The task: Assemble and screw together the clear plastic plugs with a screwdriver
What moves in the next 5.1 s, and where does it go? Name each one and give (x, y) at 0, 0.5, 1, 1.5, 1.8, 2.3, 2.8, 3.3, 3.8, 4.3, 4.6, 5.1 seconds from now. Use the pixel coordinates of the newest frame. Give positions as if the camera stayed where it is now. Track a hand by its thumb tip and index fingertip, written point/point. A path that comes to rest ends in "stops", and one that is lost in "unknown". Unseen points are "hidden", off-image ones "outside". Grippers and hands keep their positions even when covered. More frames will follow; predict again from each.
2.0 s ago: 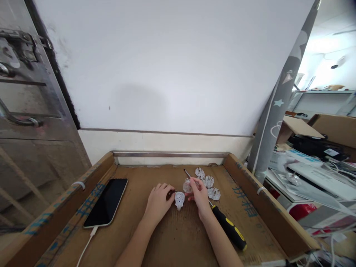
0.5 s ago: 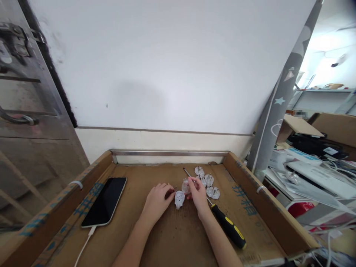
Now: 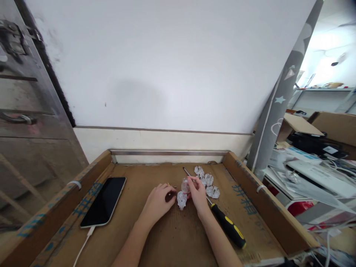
small metal plug pin: (174, 193) (174, 184) (180, 185) (180, 185) (180, 185) (180, 185) (180, 186) hidden hidden hidden hidden hidden
left hand: (174, 196)/(177, 194) (172, 188)/(175, 186) (176, 189)/(180, 188) (176, 191)/(181, 189) (177, 191)/(181, 189) (176, 192)/(181, 189) (177, 192)/(181, 191) (178, 193)/(182, 192) (177, 194)/(183, 191) (177, 195)/(183, 191) (176, 193)/(182, 189) (176, 192)/(182, 188)
right hand: (188, 178)/(188, 178) (187, 179)/(186, 179) (183, 181)/(183, 180) stops

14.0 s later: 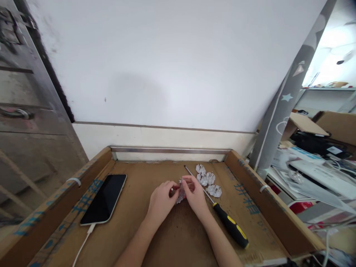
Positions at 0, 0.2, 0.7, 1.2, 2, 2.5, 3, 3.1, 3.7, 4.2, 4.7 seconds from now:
left hand: (177, 190)/(178, 191) (177, 191)/(178, 192) (177, 192)/(178, 192) (178, 192)/(180, 192) (177, 190)/(178, 190) (177, 191)/(177, 192) (177, 189)/(179, 182) (176, 188)/(179, 182) (177, 190)/(178, 189) (177, 190)/(178, 190) (176, 189)/(179, 187)

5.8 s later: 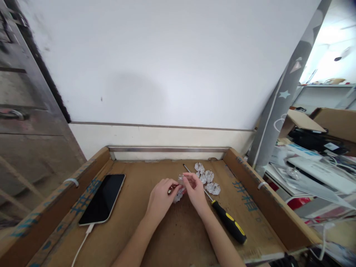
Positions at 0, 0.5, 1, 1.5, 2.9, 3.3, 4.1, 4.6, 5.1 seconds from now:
left hand: (179, 186)/(179, 189) (180, 185)/(178, 186) (178, 185)/(181, 183) (179, 186)/(182, 183) (181, 188)/(183, 187) (181, 188)/(183, 188) (181, 188)/(183, 188) (178, 184)/(181, 181) (178, 183)/(179, 181)
right hand: (184, 177)/(184, 175) (185, 176)/(185, 175) (185, 177)/(184, 176) (186, 177)/(186, 175) (183, 178)/(183, 178) (183, 180)/(182, 179) (182, 180)/(182, 179) (183, 180)/(179, 176) (183, 181)/(176, 181)

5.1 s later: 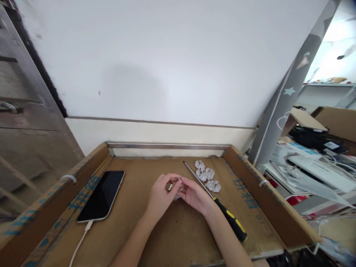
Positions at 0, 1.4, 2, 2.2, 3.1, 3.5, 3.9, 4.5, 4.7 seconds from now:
right hand: (183, 179)/(176, 179) (184, 177)/(179, 175) (184, 177)/(179, 174) (185, 176)/(179, 173) (184, 176)/(179, 173) (183, 176)/(178, 174) (183, 177)/(177, 173) (176, 185)/(173, 180) (181, 187)/(178, 178)

